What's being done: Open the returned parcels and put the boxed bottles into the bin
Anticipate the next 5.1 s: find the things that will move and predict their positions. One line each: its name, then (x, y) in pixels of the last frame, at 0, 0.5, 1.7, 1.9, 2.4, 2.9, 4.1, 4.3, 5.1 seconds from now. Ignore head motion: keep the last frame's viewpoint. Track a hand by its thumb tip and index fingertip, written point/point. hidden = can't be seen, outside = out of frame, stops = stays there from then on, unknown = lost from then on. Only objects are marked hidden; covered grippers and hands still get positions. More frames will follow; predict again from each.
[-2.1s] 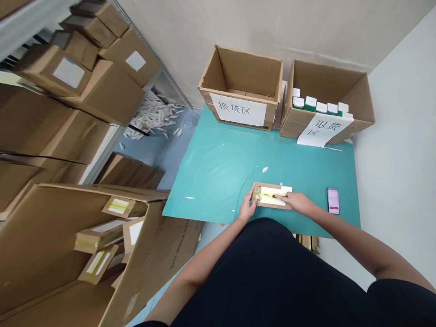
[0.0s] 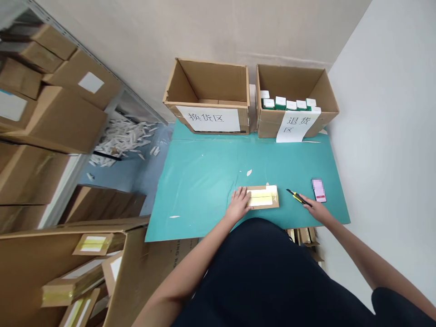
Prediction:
black and yellow utility knife: (299, 198) (290, 202) (288, 202) (288, 204) (288, 203) (288, 207) (288, 207) (287, 207) (288, 212)
left hand: (252, 206)/(251, 192) (254, 200)/(257, 186) stops
right hand: (305, 205)/(299, 195) (292, 208)/(290, 198) (287, 206)/(287, 198) (287, 207)/(287, 198) (289, 207)/(287, 198) (289, 212)/(287, 203) (288, 211)/(286, 202) (288, 211)/(287, 203) (291, 216)/(288, 207)

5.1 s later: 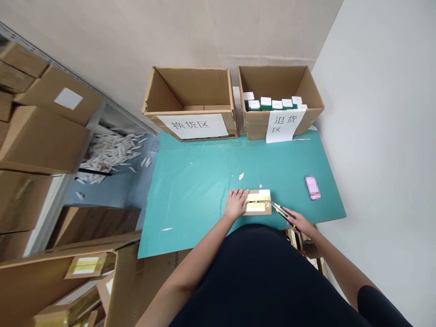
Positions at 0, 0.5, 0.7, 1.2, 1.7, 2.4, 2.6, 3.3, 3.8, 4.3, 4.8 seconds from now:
small taped cardboard parcel: (251, 203) (251, 203) (251, 203) (251, 203) (251, 202) (251, 204) (251, 203) (251, 202) (255, 194) (254, 195) (255, 191)
black and yellow utility knife: (283, 213) (283, 212) (283, 212) (284, 212) (284, 212) (282, 216) (284, 222) (270, 182) (273, 195) (267, 169) (281, 188)
left hand: (247, 200)/(249, 191) (251, 209)/(251, 197) (251, 211)/(252, 200) (252, 215)/(255, 200) (253, 214)/(254, 202) (252, 215)/(254, 203) (252, 214)/(254, 203) (248, 214)/(254, 204) (248, 194)/(249, 186) (257, 217)/(259, 196) (235, 200)/(248, 193)
right hand: (285, 217)/(283, 207) (285, 216)/(283, 208) (285, 216)/(283, 207) (284, 215)/(282, 207) (284, 215)/(282, 207) (285, 223)/(283, 213) (286, 225)/(284, 216) (271, 184)/(271, 176) (273, 197)/(275, 189) (268, 171)/(270, 165) (280, 191)/(284, 184)

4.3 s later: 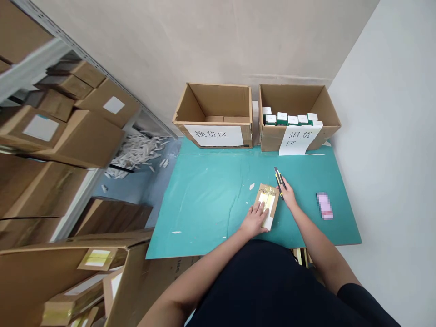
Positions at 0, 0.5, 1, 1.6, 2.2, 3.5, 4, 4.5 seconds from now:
black and yellow utility knife: (279, 182) (292, 202) (292, 210) (294, 213) (292, 214) (293, 213) (295, 220) (295, 222)
left hand: (265, 231)/(268, 209) (245, 210)/(258, 204) (259, 207)/(261, 194) (261, 202)/(261, 193) stops
right hand: (280, 184)/(282, 177) (291, 206)/(295, 198) (292, 214)/(294, 205) (295, 216)/(293, 207) (294, 217)/(292, 208) (294, 217)/(293, 208) (295, 223)/(293, 213) (297, 226)/(294, 216)

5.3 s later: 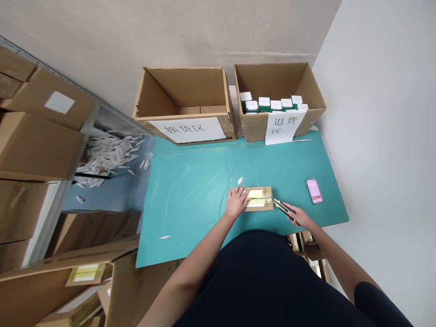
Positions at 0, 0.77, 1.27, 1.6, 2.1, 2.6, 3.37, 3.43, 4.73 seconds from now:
black and yellow utility knife: (284, 209) (284, 218) (292, 214) (288, 200) (288, 192) stops
left hand: (249, 197)/(250, 189) (250, 199)/(251, 191) (251, 201)/(251, 190) (249, 202)/(250, 189) (233, 191)/(234, 190) (232, 187)/(238, 188) (237, 197)/(238, 197) (238, 197)/(239, 198) (237, 191)/(240, 195)
right hand: (286, 212)/(283, 202) (286, 221)/(283, 211) (295, 218)/(293, 209) (288, 202)/(290, 198) (288, 195)/(291, 193) (272, 186)/(269, 185) (269, 193)/(269, 190) stops

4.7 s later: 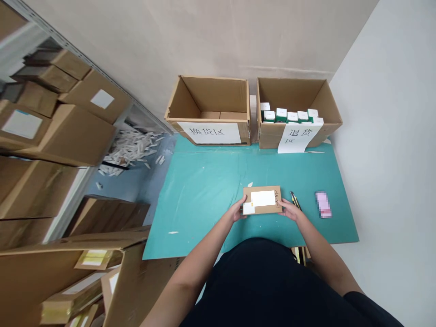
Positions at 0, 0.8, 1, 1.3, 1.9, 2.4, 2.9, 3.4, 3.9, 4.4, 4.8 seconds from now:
black and yellow utility knife: (296, 203) (296, 203) (296, 203) (296, 203) (296, 201) (261, 205) (256, 207) (258, 208) (271, 207) (292, 206) (296, 208)
left hand: (247, 195)/(248, 200) (251, 211)/(246, 197) (251, 221)/(249, 204) (249, 214)/(246, 203) (250, 213)/(247, 208) (251, 212)/(249, 205) stops
right hand: (278, 201)/(276, 198) (279, 211)/(279, 198) (280, 213)/(278, 204) (288, 208)/(287, 203) (293, 205)/(296, 200) (274, 210)/(264, 203) (269, 209)/(258, 205) (272, 208)/(261, 206) (283, 207)/(271, 206) (307, 207)/(289, 205) (313, 210)/(294, 207)

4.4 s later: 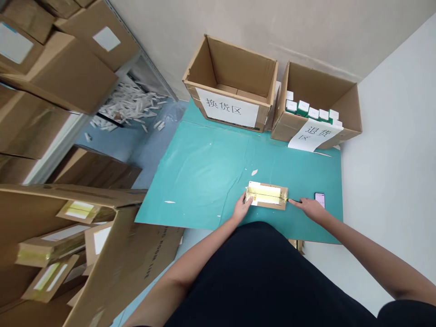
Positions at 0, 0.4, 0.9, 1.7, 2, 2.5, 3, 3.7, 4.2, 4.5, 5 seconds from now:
black and yellow utility knife: (296, 202) (298, 204) (307, 208) (296, 208) (295, 208) (295, 208) (295, 213) (295, 215) (293, 222) (294, 220) (294, 215)
left hand: (252, 196)/(249, 190) (252, 196)/(248, 189) (255, 198)/(255, 185) (260, 194)/(263, 183) stops
right hand: (306, 205)/(288, 200) (311, 209)/(294, 203) (308, 216)/(305, 205) (293, 211)/(292, 202) (292, 211)/(290, 201) (292, 212)/(291, 202) (292, 218)/(291, 207) (293, 219)/(291, 209) (291, 227)/(289, 216) (291, 225)/(289, 216) (291, 220)/(289, 210)

